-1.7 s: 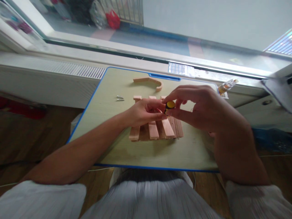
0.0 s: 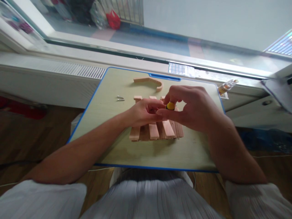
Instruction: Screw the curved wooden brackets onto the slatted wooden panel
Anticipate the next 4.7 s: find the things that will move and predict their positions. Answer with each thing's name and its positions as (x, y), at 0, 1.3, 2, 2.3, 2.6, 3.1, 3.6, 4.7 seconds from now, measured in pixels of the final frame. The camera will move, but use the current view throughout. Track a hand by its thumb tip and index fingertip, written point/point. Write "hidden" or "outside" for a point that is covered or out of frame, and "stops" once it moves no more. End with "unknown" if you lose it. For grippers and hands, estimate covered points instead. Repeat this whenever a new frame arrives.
right hand: (161, 111)/(170, 110) (169, 114)/(168, 110) (159, 106)/(173, 108) (164, 112)/(165, 105) (170, 111)/(162, 109) (160, 106)/(172, 107) (162, 111)/(167, 105) (162, 110)/(174, 110)

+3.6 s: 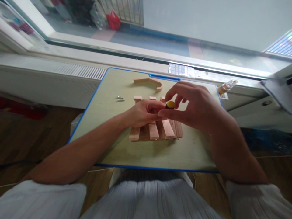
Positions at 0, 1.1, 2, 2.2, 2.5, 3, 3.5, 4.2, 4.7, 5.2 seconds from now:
yellow and black screwdriver: (170, 106) (172, 107) (171, 106) (172, 105) (170, 105) (168, 106) (165, 102) (165, 108) stops
right hand: (163, 111)/(167, 105) (162, 110)/(174, 110) (168, 111)/(172, 110) (163, 108)/(175, 108) (159, 107)/(170, 105) (170, 109)/(168, 107) (161, 102)/(165, 110) (166, 113)/(159, 110) (159, 106)/(164, 107) (165, 114)/(159, 109)

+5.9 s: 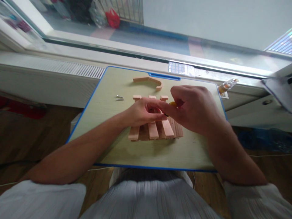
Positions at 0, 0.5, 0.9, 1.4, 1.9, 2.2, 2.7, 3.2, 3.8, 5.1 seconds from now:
right hand: (162, 104)/(175, 109) (172, 112)/(162, 109) (164, 107)/(174, 107) (167, 114)/(162, 108) (168, 107)/(173, 108) (161, 106)/(175, 109) (170, 113)/(163, 108) (164, 107)/(174, 107) (167, 112)/(167, 107) (172, 112)/(167, 111)

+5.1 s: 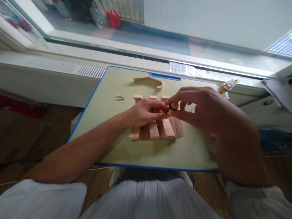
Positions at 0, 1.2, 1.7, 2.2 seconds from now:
right hand: (173, 112)/(168, 111) (175, 109)/(172, 110) (168, 103)/(180, 107) (175, 110)/(175, 111)

